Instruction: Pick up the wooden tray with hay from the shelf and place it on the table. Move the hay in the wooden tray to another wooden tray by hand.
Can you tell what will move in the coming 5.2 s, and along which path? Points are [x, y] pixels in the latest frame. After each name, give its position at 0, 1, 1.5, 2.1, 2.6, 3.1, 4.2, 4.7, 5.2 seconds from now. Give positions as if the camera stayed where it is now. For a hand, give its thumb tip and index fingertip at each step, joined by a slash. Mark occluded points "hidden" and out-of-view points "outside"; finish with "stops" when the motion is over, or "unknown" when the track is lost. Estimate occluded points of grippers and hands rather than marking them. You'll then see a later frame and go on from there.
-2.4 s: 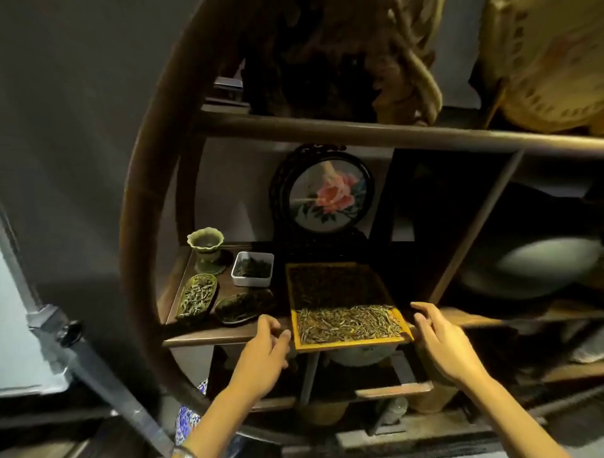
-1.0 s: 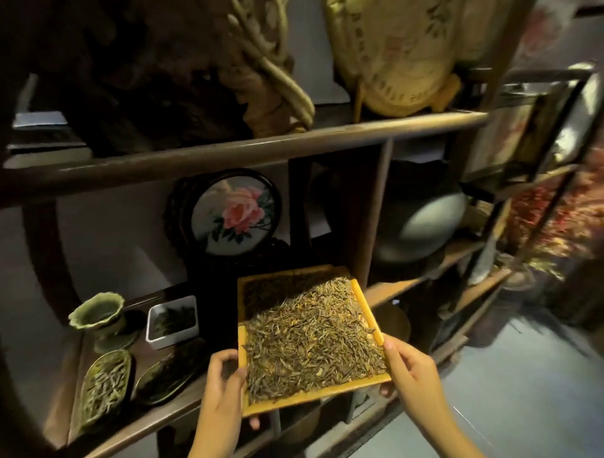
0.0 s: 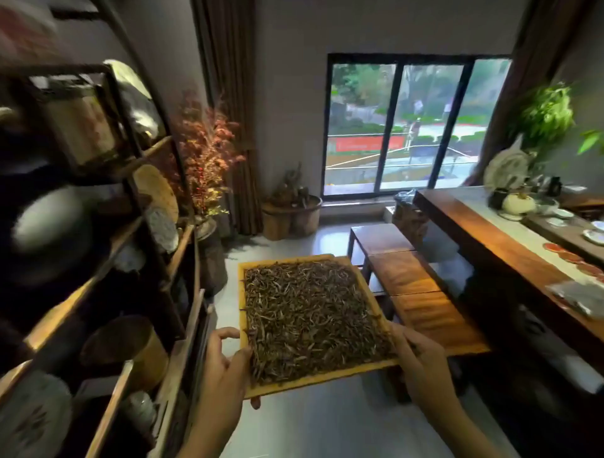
shallow square wooden tray: [311, 321] outside outside outside outside outside outside outside outside
loose hay-like dried tea leaves: [311, 321] outside outside outside outside outside outside outside outside
left hand: [245, 347]/[244, 340] outside outside outside outside outside outside outside outside
right hand: [390, 330]/[375, 344] outside outside outside outside outside outside outside outside

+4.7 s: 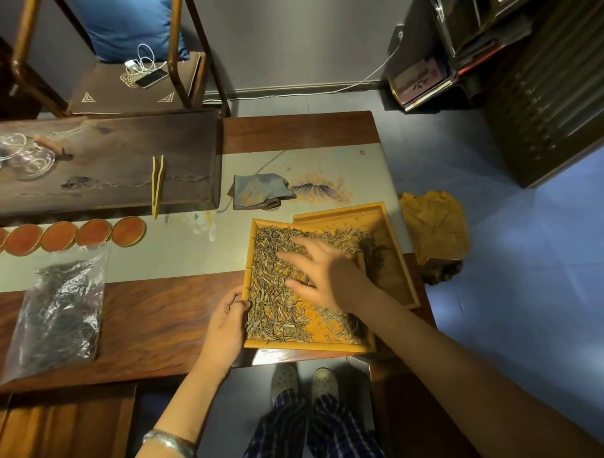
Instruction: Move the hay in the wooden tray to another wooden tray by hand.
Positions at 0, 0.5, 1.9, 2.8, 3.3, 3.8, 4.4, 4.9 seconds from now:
loose hay-like dried tea leaves: [297, 281] [307, 275] [322, 285] [335, 294] [346, 286] [357, 250] [363, 265] [363, 265]
right hand: [290, 280]/[283, 253] [323, 266]/[308, 255] [323, 260]/[309, 245] [338, 294]/[335, 262] [345, 304]/[339, 276] [356, 259]/[344, 246] [295, 315]/[291, 293] [305, 316]/[296, 303]

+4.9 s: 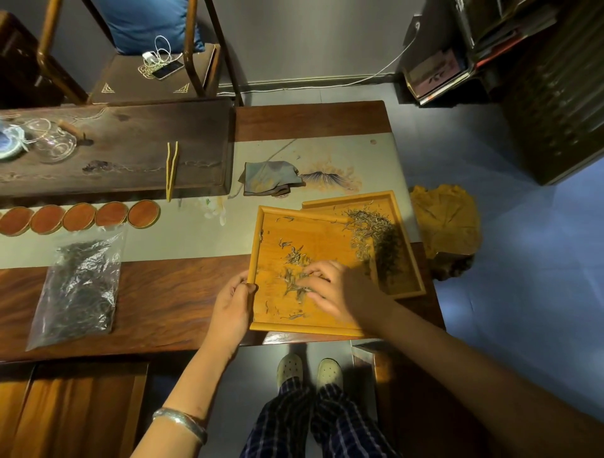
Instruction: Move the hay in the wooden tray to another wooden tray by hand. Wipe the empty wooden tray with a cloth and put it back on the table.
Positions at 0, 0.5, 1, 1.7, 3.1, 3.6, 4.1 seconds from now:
shallow square wooden tray: [314, 270] [312, 278] [303, 273] [302, 277] [301, 269] [296, 274] [315, 272]
folded grey-blue cloth: [271, 178] [271, 178] [271, 178] [271, 178] [261, 176] [261, 181] [301, 174]
left hand: [249, 285]/[268, 274] [249, 289]/[267, 277] [238, 286]/[256, 274] [236, 291]/[254, 278] [238, 289]/[254, 272] [234, 296]/[247, 278] [251, 288]/[266, 272]
right hand: [311, 297]/[302, 284] [362, 241]/[350, 233] [353, 243]/[352, 227] [362, 232]/[354, 233] [272, 169]/[271, 157] [280, 184]/[274, 173] [316, 168]/[320, 176]

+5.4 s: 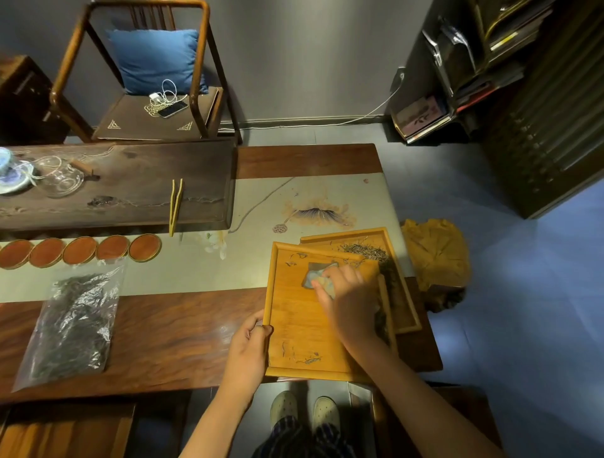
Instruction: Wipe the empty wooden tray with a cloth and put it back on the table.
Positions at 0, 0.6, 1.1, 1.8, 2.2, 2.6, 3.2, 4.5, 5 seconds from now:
shallow square wooden tray: [326, 310] [323, 306] [323, 311] [322, 305] [326, 301] [320, 300] [308, 294] [311, 302] [302, 306]
folded grey-blue cloth: [319, 278] [307, 266] [308, 264] [329, 271] [290, 322] [317, 323] [370, 326] [333, 338] [357, 294]
left hand: [265, 327]/[282, 311] [263, 320]/[280, 305] [262, 326]/[277, 314] [258, 318]/[276, 305] [259, 312]/[279, 300] [255, 311]/[274, 301] [244, 304]/[266, 300] [242, 309]/[265, 302] [234, 311]/[256, 302]
right hand: [316, 285]/[324, 279] [305, 267]/[308, 259] [308, 263]/[310, 254] [325, 268]/[324, 260] [283, 326]/[276, 313] [311, 329]/[305, 320] [363, 330]/[358, 318] [328, 350]/[321, 341] [356, 297]/[352, 299]

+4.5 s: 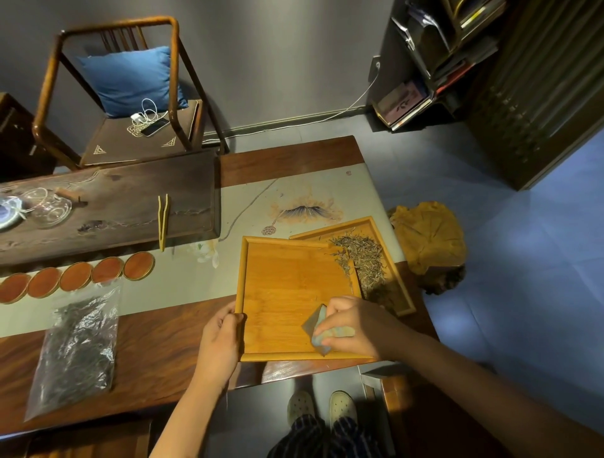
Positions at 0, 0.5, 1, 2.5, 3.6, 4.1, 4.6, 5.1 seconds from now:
shallow square wooden tray: [301, 297] [292, 303] [291, 301] [300, 303] [290, 310] [290, 296] [292, 309] [241, 303]
folded grey-blue cloth: [324, 330] [346, 284] [356, 263] [298, 287] [336, 274] [346, 309] [346, 257] [332, 240]
left hand: [235, 313]/[256, 304] [227, 316]/[248, 305] [222, 315]/[245, 306] [234, 321]/[254, 307] [224, 327]/[245, 313] [224, 315]/[245, 304] [224, 326]/[245, 314] [178, 338]/[192, 320]
right hand: [321, 342]/[314, 334] [346, 288]/[343, 290] [355, 261]/[349, 255] [300, 290]/[297, 280] [339, 271]/[334, 268] [350, 319]/[349, 317] [353, 255]/[348, 250] [324, 213]/[323, 206]

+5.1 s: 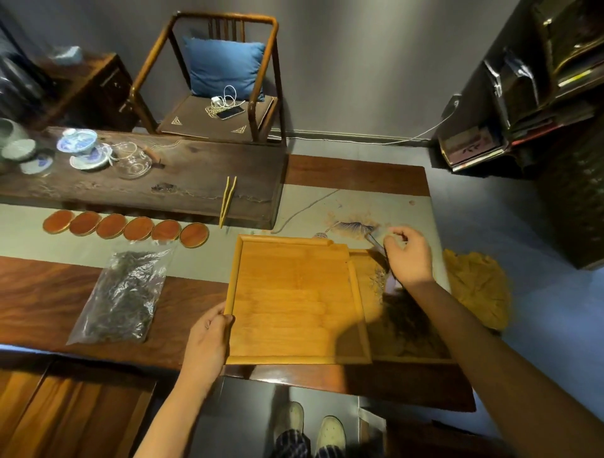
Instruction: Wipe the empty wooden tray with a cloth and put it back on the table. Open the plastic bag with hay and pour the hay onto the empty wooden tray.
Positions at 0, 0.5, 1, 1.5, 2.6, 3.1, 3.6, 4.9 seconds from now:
shallow square wooden tray: [294, 299] [234, 273] [235, 265] [207, 252] [217, 291] [217, 291] [201, 289] [201, 289]
folded grey-blue cloth: [387, 264] [308, 211] [303, 216] [313, 227] stops
clear plastic bag of dried leaves: [123, 296] [123, 296] [123, 296] [123, 296] [123, 296] [123, 296] [131, 292] [114, 286]
left hand: [225, 314]/[244, 302] [170, 306]/[187, 290] [175, 299]/[189, 284] [153, 275]/[169, 266] [175, 308]/[187, 296] [175, 308]/[186, 295] [97, 281]/[97, 269] [80, 271]/[87, 257]
right hand: [389, 235]/[388, 229] [311, 203]/[314, 196] [295, 217]/[303, 212] [271, 248]/[276, 243] [276, 298]/[276, 299] [275, 297]/[282, 291] [219, 264]/[223, 256] [133, 243]/[133, 252]

